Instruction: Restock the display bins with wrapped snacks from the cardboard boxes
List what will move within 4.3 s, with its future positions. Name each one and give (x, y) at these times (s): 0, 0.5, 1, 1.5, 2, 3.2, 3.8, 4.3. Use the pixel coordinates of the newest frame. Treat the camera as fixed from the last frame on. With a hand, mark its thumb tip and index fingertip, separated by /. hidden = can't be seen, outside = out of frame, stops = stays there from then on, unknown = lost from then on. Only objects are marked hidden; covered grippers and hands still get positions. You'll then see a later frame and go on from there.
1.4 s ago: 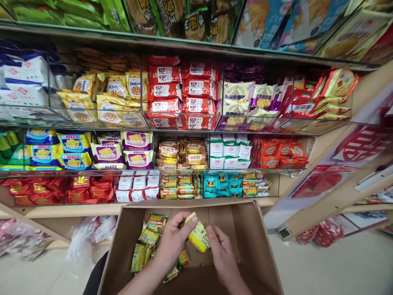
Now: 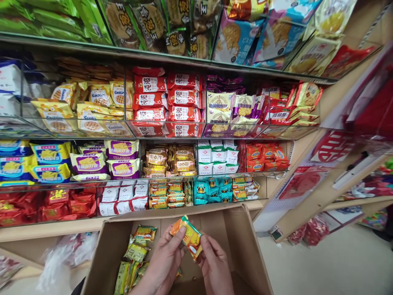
yellow-green snack packet: (189, 236) (186, 256) (195, 245) (189, 249) (187, 196) hidden hidden hidden
open cardboard box: (179, 261) (179, 261) (179, 261) (179, 261) (179, 261) (174, 251) (180, 252) (183, 254)
left hand: (187, 228)/(185, 225) (191, 243)/(184, 226) (195, 253)/(190, 243) (187, 255)/(186, 246) (145, 208)/(146, 204) (132, 206)/(132, 211) stops
right hand: (204, 237)/(199, 234) (199, 246)/(196, 238) (209, 236)/(206, 235) (196, 255)/(195, 249) (190, 204)/(191, 197) (178, 192)/(179, 189) (167, 229)/(166, 231) (176, 266)/(171, 262)

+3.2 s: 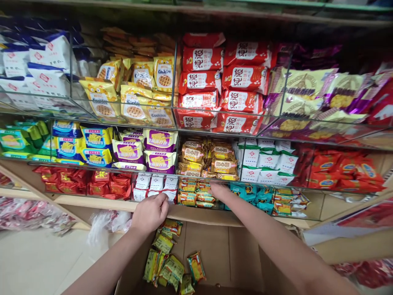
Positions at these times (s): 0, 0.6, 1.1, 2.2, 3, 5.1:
yellow-green snack packet: (196, 267) (196, 267) (198, 269) (226, 263) (231, 212) hidden
open cardboard box: (212, 264) (216, 265) (219, 268) (220, 293) (220, 293) (193, 251)
left hand: (166, 200)/(165, 204) (166, 199)/(165, 201) (167, 199)/(166, 203) (218, 254)/(222, 254) (183, 209)/(182, 205) (164, 200)/(164, 206)
right hand: (208, 189)/(209, 185) (206, 238)/(202, 237) (202, 266)/(197, 259) (248, 267)/(234, 264) (238, 225)/(236, 206) unknown

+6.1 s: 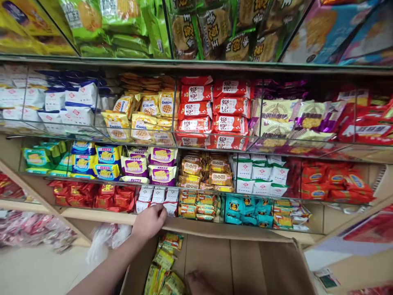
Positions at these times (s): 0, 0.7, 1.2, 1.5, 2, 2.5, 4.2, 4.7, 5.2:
yellow-green snack packet: hidden outside (218, 276) (221, 275) (212, 282) (210, 271) hidden hidden hidden
open cardboard box: (221, 269) (218, 289) outside outside outside outside (198, 261) (196, 269) (207, 281)
left hand: (164, 209)/(164, 215) (164, 211)/(167, 210) (212, 260)/(216, 260) (208, 257)/(215, 255) (224, 282)/(225, 268) (201, 248)/(210, 250) (167, 211)/(166, 219) stops

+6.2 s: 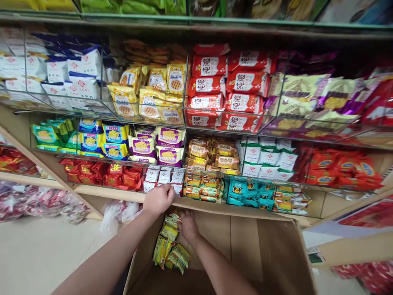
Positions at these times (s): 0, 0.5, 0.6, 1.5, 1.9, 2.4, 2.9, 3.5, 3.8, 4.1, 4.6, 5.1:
yellow-green snack packet: (177, 216) (219, 272) (223, 274) (241, 272) (241, 259) (251, 216) (237, 192) (206, 203) (218, 212) (226, 189) hidden hidden
open cardboard box: (220, 254) (223, 268) (223, 268) (223, 268) (223, 268) (218, 262) (217, 262) (215, 264) (215, 264) (218, 265) (213, 247) (213, 249)
left hand: (173, 188)/(171, 194) (214, 246)/(217, 226) (227, 263)/(228, 246) (241, 292)/(231, 242) (235, 254)/(233, 239) (182, 188)/(182, 184) (179, 191)/(179, 190) (204, 204)/(208, 190) (208, 202)/(208, 193) (181, 191)/(181, 190) (180, 191)/(180, 194) (181, 192)/(180, 194)
right hand: (180, 221)/(179, 211) (222, 272)/(212, 257) (229, 279)/(218, 260) (257, 283)/(254, 262) (246, 261)/(240, 253) (256, 219)/(255, 210) (241, 197)/(240, 191) (211, 205)/(217, 193) (223, 222)/(227, 214) (228, 193)/(228, 187) (216, 185)/(220, 184) (217, 185)/(220, 185)

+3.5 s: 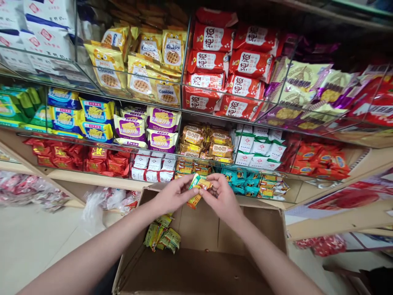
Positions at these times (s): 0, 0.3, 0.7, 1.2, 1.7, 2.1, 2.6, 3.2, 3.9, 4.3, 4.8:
yellow-green snack packet: (198, 189) (209, 198) (216, 178) hidden hidden hidden hidden hidden hidden hidden hidden
yellow-green snack packet: (173, 238) (173, 238) (173, 238) (173, 238) (173, 238) (173, 238) (172, 239) (202, 237) (232, 208) (215, 175) (212, 176)
open cardboard box: (204, 246) (204, 246) (206, 247) (202, 231) (202, 233) (206, 236) (215, 246) (218, 250) (218, 250) (210, 244) (207, 239)
left hand: (196, 190)/(200, 177) (200, 189)/(199, 180) (172, 179)/(171, 177) (171, 178)/(170, 181) (171, 179)/(170, 182) (171, 179)/(170, 182) (171, 182)/(168, 185) (197, 213)/(198, 206) (187, 192)/(181, 201) (171, 181)/(169, 184) (171, 181)/(168, 185)
right hand: (203, 191)/(209, 180) (214, 208)/(217, 200) (218, 182)/(218, 176) (206, 174)/(210, 173) (207, 174)/(210, 174) (215, 180)/(211, 179) (172, 258)/(174, 235) (206, 240)/(197, 227) (238, 221)/(235, 211) (217, 182)/(216, 178) (211, 176)/(214, 174)

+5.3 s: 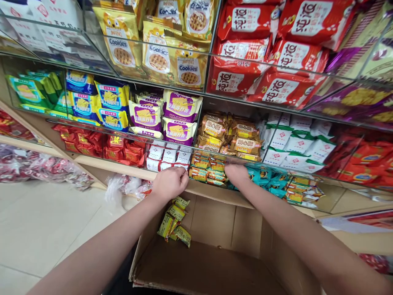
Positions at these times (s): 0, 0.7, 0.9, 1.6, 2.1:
yellow-green snack packet: (182, 235) (182, 235) (183, 235) (208, 233) (232, 227)
open cardboard box: (226, 243) (230, 243) (230, 244) (230, 251) (242, 259)
left hand: (187, 173)/(183, 178) (187, 174)/(183, 179) (187, 174)/(183, 179) (190, 174)/(192, 171) (232, 210)/(232, 227)
right hand: (230, 170)/(229, 170) (208, 228)/(206, 230) (186, 254)/(187, 235) (217, 240)/(210, 227) (256, 231)/(245, 236)

